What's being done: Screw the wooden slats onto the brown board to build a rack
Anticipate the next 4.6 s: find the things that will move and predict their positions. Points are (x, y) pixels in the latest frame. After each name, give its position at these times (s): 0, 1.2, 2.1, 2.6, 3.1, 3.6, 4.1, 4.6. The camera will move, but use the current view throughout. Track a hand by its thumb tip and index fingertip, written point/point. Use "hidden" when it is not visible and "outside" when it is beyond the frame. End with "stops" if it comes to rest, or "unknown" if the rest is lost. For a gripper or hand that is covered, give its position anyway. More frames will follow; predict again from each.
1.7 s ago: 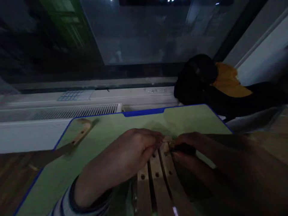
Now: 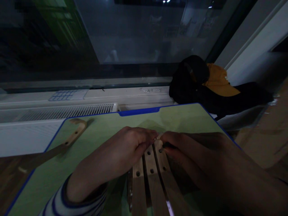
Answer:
black-handled screwdriver: (169, 146) (169, 148) (167, 145) (169, 146) (171, 145) (170, 145) (173, 142) (173, 143)
left hand: (154, 142)/(162, 150) (154, 141)/(165, 141) (153, 141)/(164, 144) (152, 142)/(168, 140) (155, 141)/(171, 136) (156, 141)/(168, 143) (154, 140)/(164, 144) (154, 140)/(162, 146)
right hand: (176, 152)/(161, 143) (170, 155)/(156, 139) (169, 151)/(156, 136) (166, 155)/(157, 142) (177, 152)/(157, 140) (174, 154)/(161, 143) (172, 151)/(168, 136) (171, 152)/(166, 139)

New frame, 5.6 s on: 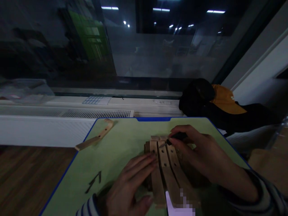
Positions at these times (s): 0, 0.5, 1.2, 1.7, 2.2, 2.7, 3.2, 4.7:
black-handled screwdriver: (177, 137) (165, 140) (162, 138) (162, 137) (161, 138) (161, 137) (160, 135) hidden
left hand: (153, 202)/(157, 166) (159, 210)/(161, 168) (159, 209)/(160, 169) (156, 199)/(159, 168) (158, 209)/(159, 169) (157, 203)/(160, 169) (157, 199)/(160, 167) (155, 152)/(159, 154)
right hand: (174, 141)/(171, 134) (164, 144)/(159, 138) (161, 141)/(157, 135) (159, 140)/(156, 134) (159, 143)/(154, 135) (159, 139)/(153, 131) (157, 139)/(153, 130) (154, 144)/(156, 142)

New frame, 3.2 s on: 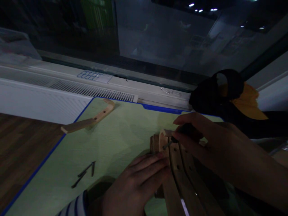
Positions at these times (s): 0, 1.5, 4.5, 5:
black-handled screwdriver: (183, 131) hidden (185, 137) (185, 138)
left hand: (168, 211)/(174, 171) (167, 149)/(172, 152) unknown
right hand: (178, 135)/(174, 123) (176, 143)/(177, 139) (178, 143)/(173, 138) (180, 144)/(173, 139)

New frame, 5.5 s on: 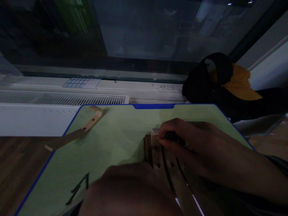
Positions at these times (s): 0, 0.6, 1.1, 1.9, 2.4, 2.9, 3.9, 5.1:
black-handled screwdriver: (171, 136) (172, 135) (172, 137) hidden hidden hidden (169, 132) (158, 132)
left hand: (155, 192)/(164, 182) outside/(165, 170) outside/(167, 175) unknown

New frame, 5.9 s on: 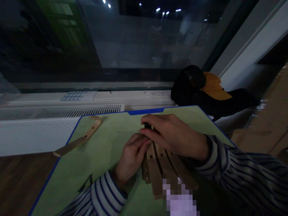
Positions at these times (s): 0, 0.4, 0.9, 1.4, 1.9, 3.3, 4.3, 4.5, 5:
black-handled screwdriver: (148, 127) (146, 127) (147, 130) (149, 130) (151, 133) (164, 139) (145, 146) (147, 146) hidden
left hand: (148, 140)/(153, 140) (148, 140)/(151, 142) (148, 141)/(149, 144) (149, 141)/(153, 142) (149, 142)/(153, 145) (145, 159)/(150, 148) (150, 153)/(154, 156) (150, 154)/(157, 155) (152, 156)/(156, 157)
right hand: (142, 133)/(143, 127) (140, 135)/(138, 123) (141, 138)/(141, 130) (144, 134)/(140, 132) (144, 140)/(137, 127) (156, 145)/(153, 137) (145, 155)/(136, 144) (147, 154)/(142, 155) (145, 156)/(138, 153)

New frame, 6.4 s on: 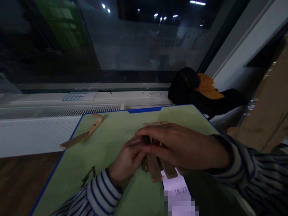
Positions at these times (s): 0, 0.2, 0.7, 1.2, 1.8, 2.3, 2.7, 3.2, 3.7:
black-handled screwdriver: (146, 140) (145, 133) hidden hidden (147, 138) (149, 137) (172, 120) (185, 142) hidden
brown board with three wooden slats: (164, 156) (163, 156) (163, 156) (163, 156) (163, 156) (164, 155) (163, 152) (164, 150) (164, 147)
left hand: (149, 148)/(153, 153) (149, 147)/(153, 149) (150, 148)/(156, 148) (150, 148)/(156, 149) (149, 148)/(153, 151) (149, 147)/(153, 152) (146, 150)/(150, 142) (158, 188)/(157, 153) (172, 194)/(170, 164)
right hand: (142, 150)/(135, 142) (143, 140)/(142, 136) (144, 144)/(145, 144) (141, 143)/(146, 144) (142, 144)/(145, 139) (143, 145)/(146, 138) (169, 123)/(170, 118) (185, 144)/(173, 133) (181, 172)/(168, 157)

